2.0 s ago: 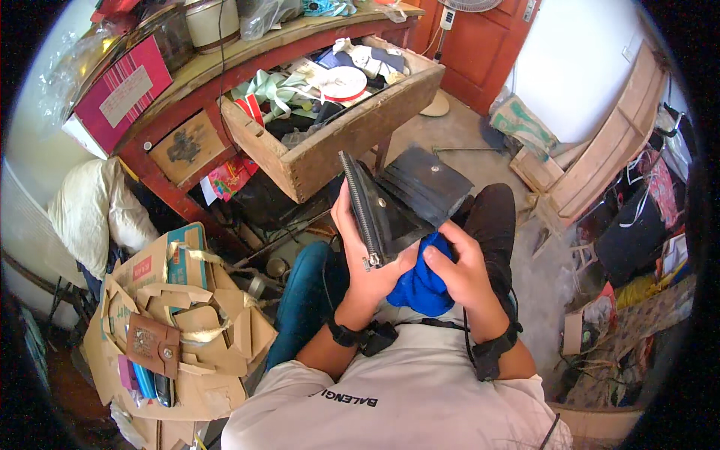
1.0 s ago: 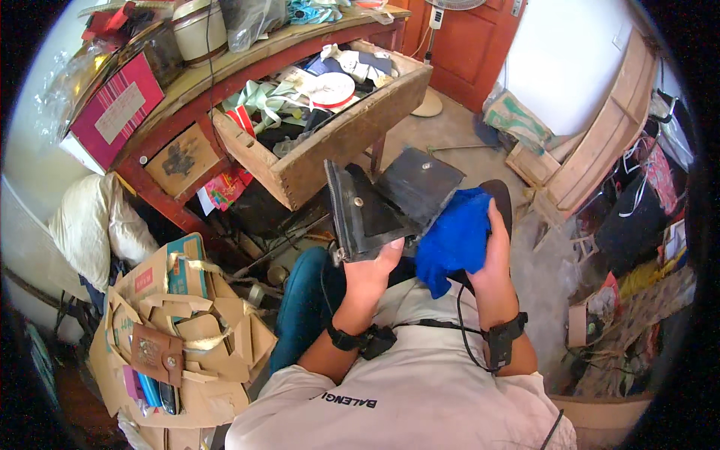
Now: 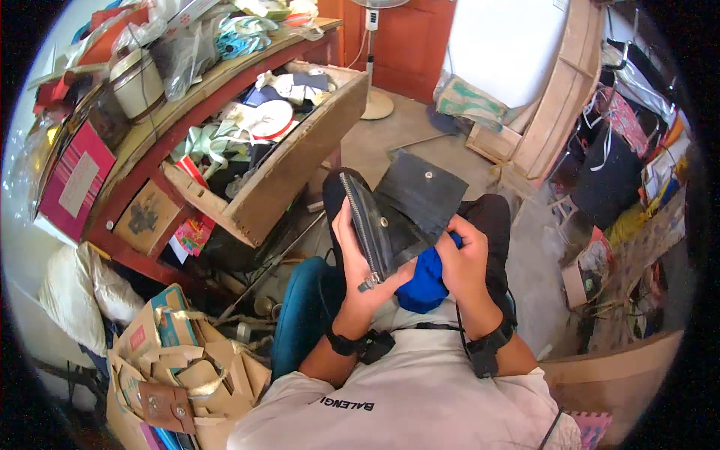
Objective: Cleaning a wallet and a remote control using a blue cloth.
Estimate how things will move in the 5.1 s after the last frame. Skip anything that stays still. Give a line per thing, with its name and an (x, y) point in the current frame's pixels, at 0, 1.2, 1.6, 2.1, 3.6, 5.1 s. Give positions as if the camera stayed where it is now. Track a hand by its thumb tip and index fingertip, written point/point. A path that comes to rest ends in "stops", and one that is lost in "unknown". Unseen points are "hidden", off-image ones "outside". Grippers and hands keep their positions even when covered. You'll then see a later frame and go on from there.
black leather wallet: (399, 216) (415, 215) (394, 216) (352, 227) (356, 228) (345, 230)
blue cloth: (425, 280) (441, 285) (472, 241) (408, 273) (402, 286) (389, 301)
left hand: (412, 253)/(349, 201) (414, 245)/(398, 218) (396, 247)/(377, 217) (368, 254)/(320, 232) (359, 259)/(327, 232) (345, 259)/(332, 238)
right hand: (436, 235)/(437, 233) (455, 269)/(456, 246) (523, 211)/(519, 205) (416, 222)/(420, 213) (401, 227)/(390, 208) (394, 302)/(381, 271)

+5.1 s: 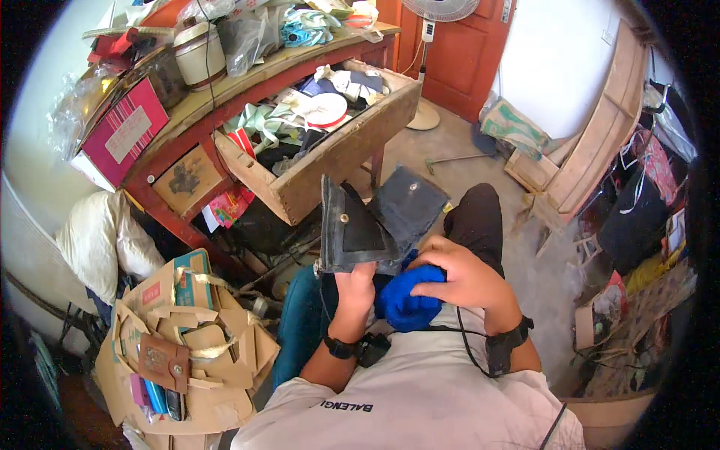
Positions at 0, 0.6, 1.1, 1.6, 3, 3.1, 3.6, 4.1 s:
black leather wallet: (380, 225) (381, 221) (402, 227) (440, 245) (450, 241) (453, 246) (439, 223) (398, 242)
blue cloth: (409, 298) (458, 250) (504, 236) (570, 248) (481, 282) (480, 284) (450, 256) (430, 253)
left hand: (375, 253)/(366, 231) (378, 249)/(362, 226) (393, 255)/(381, 226) (430, 275)/(414, 215) (420, 228)/(474, 210) (427, 234)/(480, 218) (421, 230)/(447, 204) (382, 246)/(397, 199)
right hand: (415, 300)/(407, 268) (513, 198)/(489, 197) (531, 264)/(534, 228) (589, 281)/(593, 245) (491, 270)/(488, 252) (487, 274)/(483, 258) (443, 295)/(430, 283) (437, 274)/(424, 261)

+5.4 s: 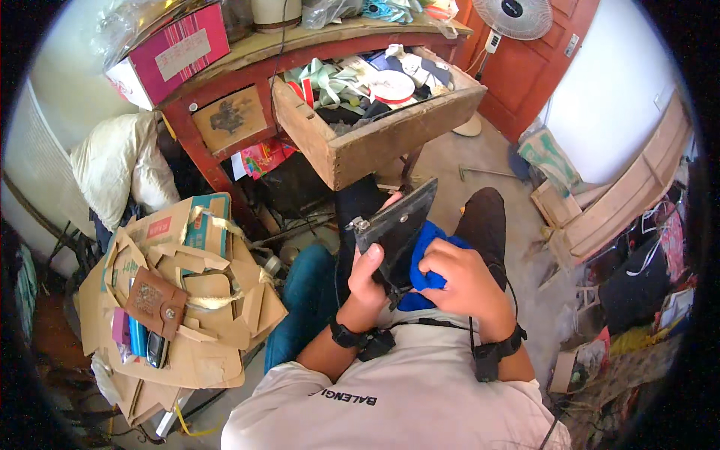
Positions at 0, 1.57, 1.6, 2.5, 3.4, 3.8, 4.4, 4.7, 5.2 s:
black leather wallet: (398, 236) (405, 235) (406, 237) (420, 246) (476, 246) (501, 249) (494, 258) (484, 252) (438, 231)
blue cloth: (429, 261) (423, 256) (421, 257) (469, 263) (489, 299) (499, 307) (489, 307) (482, 303) (496, 256)
left hand: (376, 247)/(394, 197) (400, 257)/(415, 213) (404, 258)/(417, 213) (405, 264)/(420, 208) (456, 218)/(486, 221) (484, 250)/(515, 257) (489, 255)/(502, 231) (472, 253)/(491, 221) (428, 238)/(446, 197)
right hand: (426, 289)/(423, 270) (433, 279)/(425, 255) (433, 278)/(425, 255) (492, 241)/(500, 220) (470, 304)/(485, 282) (491, 297)/(501, 285) (479, 301)/(489, 288) (465, 311)/(474, 292) (511, 252)/(535, 247)

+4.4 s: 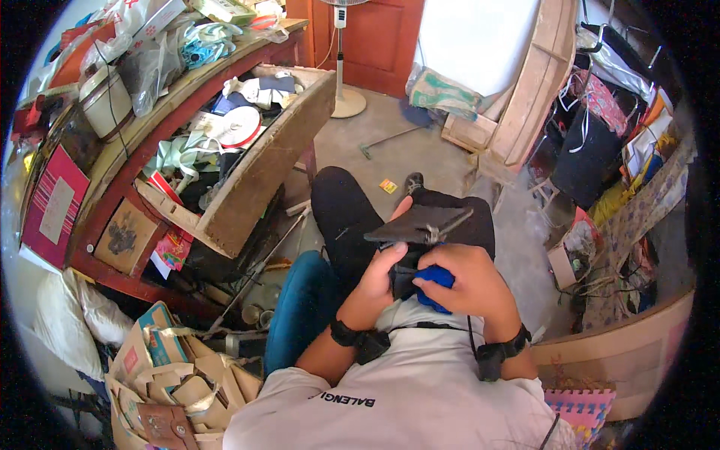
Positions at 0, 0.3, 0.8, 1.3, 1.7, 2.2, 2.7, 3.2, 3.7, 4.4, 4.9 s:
black leather wallet: (414, 237) (397, 241) (337, 250) (341, 243) (353, 250) (320, 253) (334, 253) (341, 255) (346, 252) (389, 235) (390, 233)
blue cloth: (434, 286) (423, 288) (409, 241) (370, 284) (372, 305) (402, 245) (371, 276) (395, 275) (385, 287) (416, 288) (414, 275)
left hand: (403, 243)/(411, 204) (381, 255)/(393, 204) (325, 269)/(332, 210) (338, 270)/(324, 216) (347, 286)/(339, 215) (282, 255)/(328, 210) (313, 261)/(331, 208) (314, 249)/(337, 208) (329, 254)/(345, 209) (378, 233)/(393, 204) (381, 239)/(390, 204)
right hand: (420, 285)/(424, 269) (411, 304)/(409, 282) (423, 229)/(445, 212) (373, 288)/(362, 269) (374, 298)/(349, 273) (427, 234)/(419, 207) (382, 285)/(366, 268) (397, 263)/(381, 242) (380, 289)/(364, 257) (411, 289)/(411, 266) (410, 271)/(412, 251)

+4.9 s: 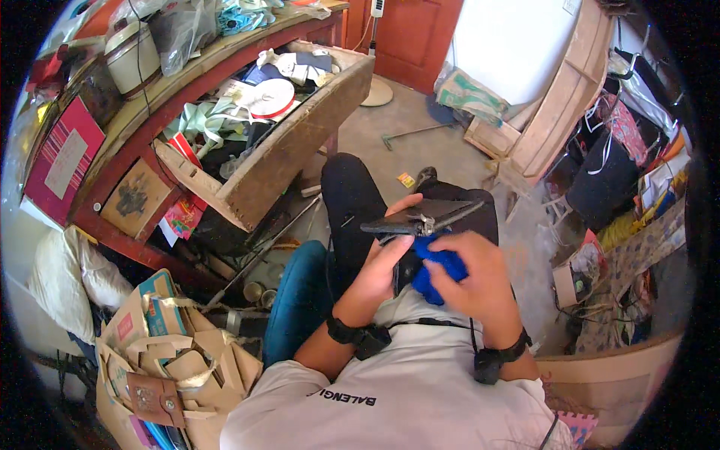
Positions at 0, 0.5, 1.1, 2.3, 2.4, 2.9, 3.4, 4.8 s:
black leather wallet: (416, 225) (395, 225) (423, 228) (427, 221) (418, 218) (358, 212) (312, 224) (302, 231)
blue cloth: (436, 270) (423, 261) (420, 274) (435, 272) (431, 268) (413, 253) (383, 253) (401, 269)
left hand: (409, 229)/(419, 196) (374, 219)/(396, 184) (406, 240)/(419, 206) (395, 235)/(419, 196) (387, 228)/(419, 194) (335, 213)/(370, 184) (290, 240)/(321, 194) (299, 249)/(313, 191)
right hand: (432, 266)/(437, 246) (422, 265)/(421, 242) (423, 277)/(420, 256) (420, 281)/(422, 259) (412, 285)/(410, 263) (410, 293)/(383, 274) (393, 305)/(363, 298) (418, 251)/(406, 230)

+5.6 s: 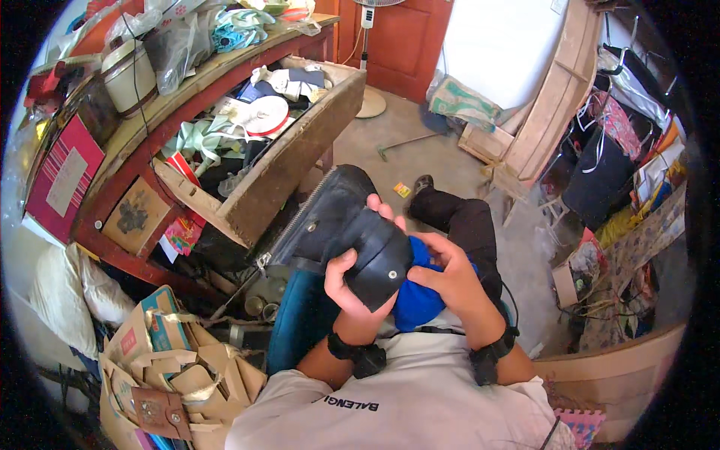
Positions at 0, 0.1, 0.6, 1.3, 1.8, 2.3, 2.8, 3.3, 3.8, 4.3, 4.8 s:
black leather wallet: (348, 234) (351, 237) (355, 241) (371, 239) (364, 234) (387, 229) (439, 255) (439, 250) (426, 245) (371, 226) (382, 229)
blue cloth: (419, 291) (422, 292) (420, 295) (428, 259) (428, 278) (460, 267) (477, 276) (472, 272) (472, 262) (567, 257) (625, 279)
left hand: (349, 256)/(362, 200) (351, 254)/(370, 199) (316, 245)/(368, 190) (338, 229)/(385, 193) (331, 224)/(383, 198) (356, 213)/(411, 204) (422, 265)/(450, 250) (415, 258)/(441, 241) (399, 242)/(436, 220) (333, 235)/(369, 174) (339, 245)/(382, 177)
right hand: (407, 274)/(409, 234) (411, 273)/(412, 247) (420, 263)/(417, 267) (421, 256)/(418, 224) (424, 268)/(418, 244) (469, 248)/(473, 229) (479, 232)/(471, 230) (467, 231)/(471, 237) (467, 240)/(480, 224) (625, 249)/(627, 242) (642, 293)/(668, 311)

